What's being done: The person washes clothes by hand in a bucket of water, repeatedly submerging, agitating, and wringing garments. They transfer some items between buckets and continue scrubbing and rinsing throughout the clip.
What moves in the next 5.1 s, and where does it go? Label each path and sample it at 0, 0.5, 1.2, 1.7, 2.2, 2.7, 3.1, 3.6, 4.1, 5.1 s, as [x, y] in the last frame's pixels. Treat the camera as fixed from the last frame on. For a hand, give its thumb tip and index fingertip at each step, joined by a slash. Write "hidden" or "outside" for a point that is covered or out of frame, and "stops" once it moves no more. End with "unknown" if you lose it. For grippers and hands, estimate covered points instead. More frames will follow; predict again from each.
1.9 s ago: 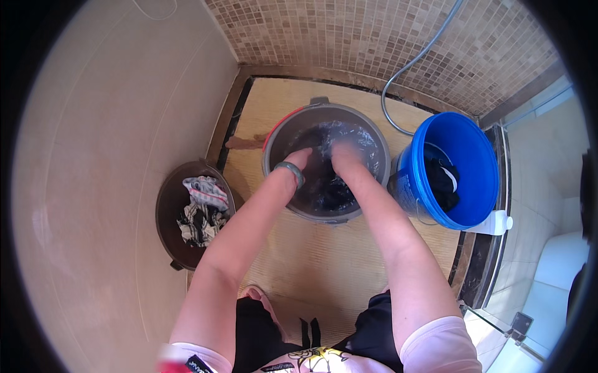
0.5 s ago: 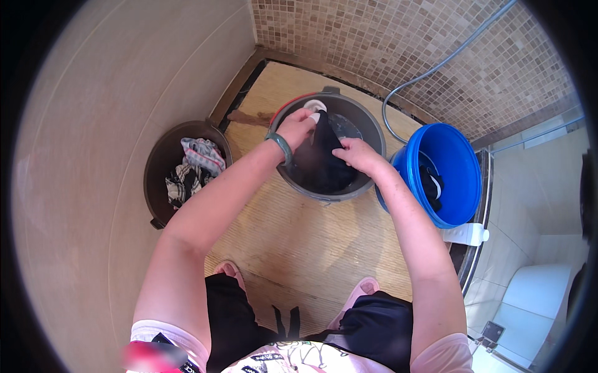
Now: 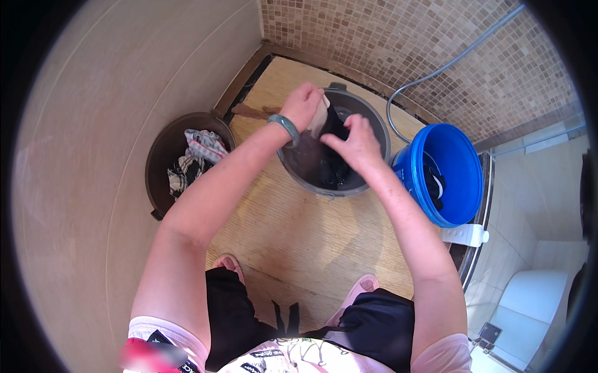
black garment with white trim: [327, 135] [336, 122] [342, 122] [338, 144] [327, 165] [347, 124] [334, 111] [367, 96] [321, 123] [326, 148]
left hand: [319, 90]/[318, 96] [294, 77]/[291, 86] [276, 77]/[289, 78] [319, 134]/[309, 118] [317, 153]/[316, 142] [344, 102]/[345, 93] [345, 66]/[346, 61] [348, 108]/[343, 97] [324, 68]/[328, 75] [314, 142]/[321, 120]
right hand: [327, 141]/[349, 124] [375, 105]/[370, 104] [421, 86]/[414, 84] [348, 126]/[353, 118] [334, 151]/[334, 144] [362, 98]/[363, 82] [342, 136]/[344, 126] [414, 43]/[403, 39] [334, 148]/[335, 132] [333, 166]/[341, 137]

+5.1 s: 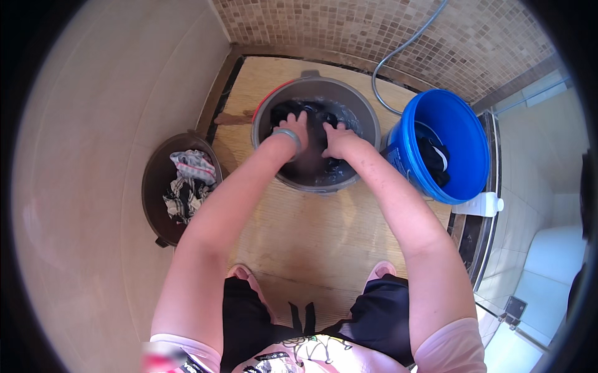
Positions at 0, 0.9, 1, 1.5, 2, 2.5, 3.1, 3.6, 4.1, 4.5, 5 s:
black garment with white trim: [313, 140] [317, 144] [310, 159] [302, 146] [306, 135] [304, 154] [305, 145] [311, 149] [305, 135] [313, 114] [318, 129]
left hand: [298, 136]/[301, 111] [299, 122]/[313, 127] [295, 121]/[309, 126] [278, 117]/[285, 125] [275, 107]/[289, 113] [292, 117]/[305, 120] [292, 108]/[301, 121] [312, 138]/[309, 138] [300, 102]/[305, 92] [281, 105]/[278, 105] [321, 143]/[316, 137]
right hand: [324, 157]/[327, 124] [303, 112]/[308, 119] [291, 117]/[298, 124] [311, 133]/[314, 117] [269, 134]/[271, 127] [298, 131]/[299, 128] [321, 130]/[322, 126] [320, 116]/[328, 116] [318, 107]/[323, 102] [349, 76]/[347, 81] [333, 134]/[331, 123]

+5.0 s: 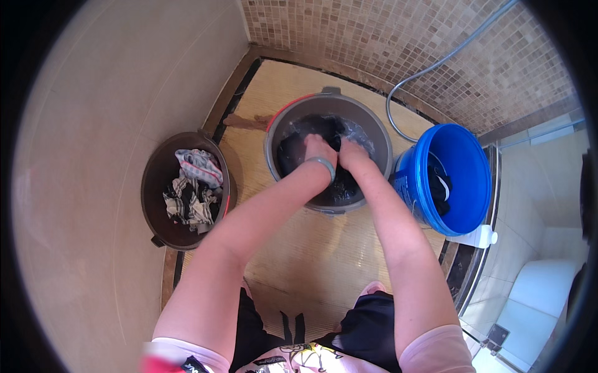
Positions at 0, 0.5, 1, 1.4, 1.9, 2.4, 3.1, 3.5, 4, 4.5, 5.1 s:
black garment with white trim: [325, 145] [310, 168] [323, 154] [316, 161] [323, 168] [315, 164] [318, 163] [320, 155] [340, 156] [321, 165] [316, 161]
left hand: [327, 160]/[322, 152] [313, 134]/[325, 134] [300, 117]/[306, 123] [305, 139]/[302, 141] [317, 128]/[329, 137] [306, 155]/[303, 136] [313, 128]/[325, 138] [308, 113]/[318, 121] [325, 137]/[321, 143] [316, 125]/[334, 131] [335, 102]/[334, 108]
right hand: [339, 151]/[338, 140] [300, 130]/[310, 129] [338, 128]/[343, 123] [328, 145]/[329, 137] [316, 130]/[318, 134] [322, 156]/[328, 138] [315, 127]/[319, 132] [336, 125]/[335, 124] [352, 128]/[354, 113] [317, 133]/[325, 128] [325, 138]/[334, 118]

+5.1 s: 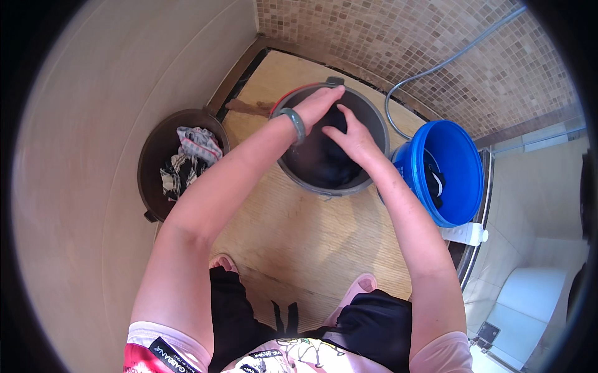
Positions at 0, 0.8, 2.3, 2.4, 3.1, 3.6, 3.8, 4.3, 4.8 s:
black garment with white trim: [325, 147] [328, 159] [329, 156] [329, 159] [338, 151] [326, 159] [317, 151] [323, 153] [329, 147]
left hand: [349, 93]/[346, 100] [327, 111]/[343, 122] [332, 123]/[327, 126] [329, 140]/[320, 138] [317, 124]/[325, 137] [322, 132]/[329, 146] [307, 120]/[311, 135] [325, 123]/[318, 136] [315, 133]/[327, 139]
right hand: [336, 126]/[345, 109] [323, 121]/[330, 121] [338, 140]/[345, 126] [334, 152]/[339, 139] [310, 130]/[313, 129] [334, 137]/[335, 144] [321, 152]/[332, 139] [323, 136]/[327, 136] [304, 130]/[311, 137]

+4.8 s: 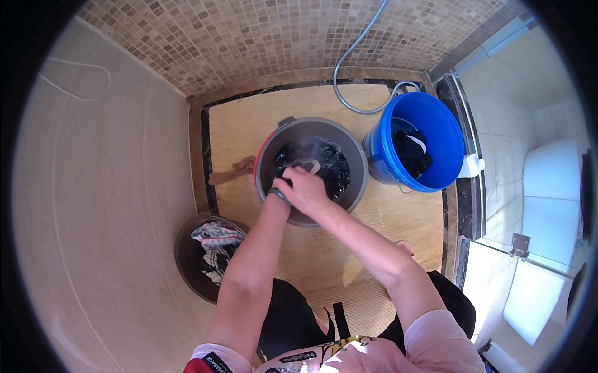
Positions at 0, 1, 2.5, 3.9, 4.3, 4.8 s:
left hand: [294, 164]/[307, 162] [290, 158]/[301, 159] [296, 171]/[310, 163] [300, 172]/[307, 168] [275, 168]/[276, 164] [341, 180]/[338, 167]
right hand: [285, 178]/[294, 177] [290, 182]/[294, 174] [297, 165]/[301, 155] [308, 158]/[312, 153] [337, 157]/[331, 153] [348, 181]/[330, 161]

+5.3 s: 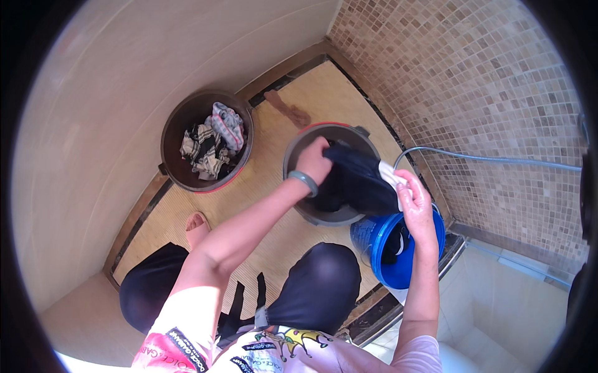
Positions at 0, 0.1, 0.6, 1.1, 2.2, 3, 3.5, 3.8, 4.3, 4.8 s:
black garment with white trim: [358, 179] [367, 171] [337, 178] [347, 179] [334, 174] [341, 173] [365, 174] [426, 178] [346, 173] [329, 187]
left hand: [336, 160]/[336, 151] [343, 145]/[339, 134] [334, 172]/[338, 169] [318, 175]/[314, 172] [332, 177]/[322, 157] [320, 149]/[315, 141] [331, 190]/[336, 157] [356, 178]/[369, 165] [336, 172]/[331, 150] [329, 179]/[324, 171]
right hand: [403, 188]/[400, 177] [416, 182]/[412, 169] [351, 185]/[355, 162] [402, 166]/[393, 163] [336, 177]/[340, 165] [369, 167]/[374, 156] [392, 162]/[389, 160] [498, 191]/[492, 159] [355, 172]/[362, 159] [332, 179]/[332, 176]

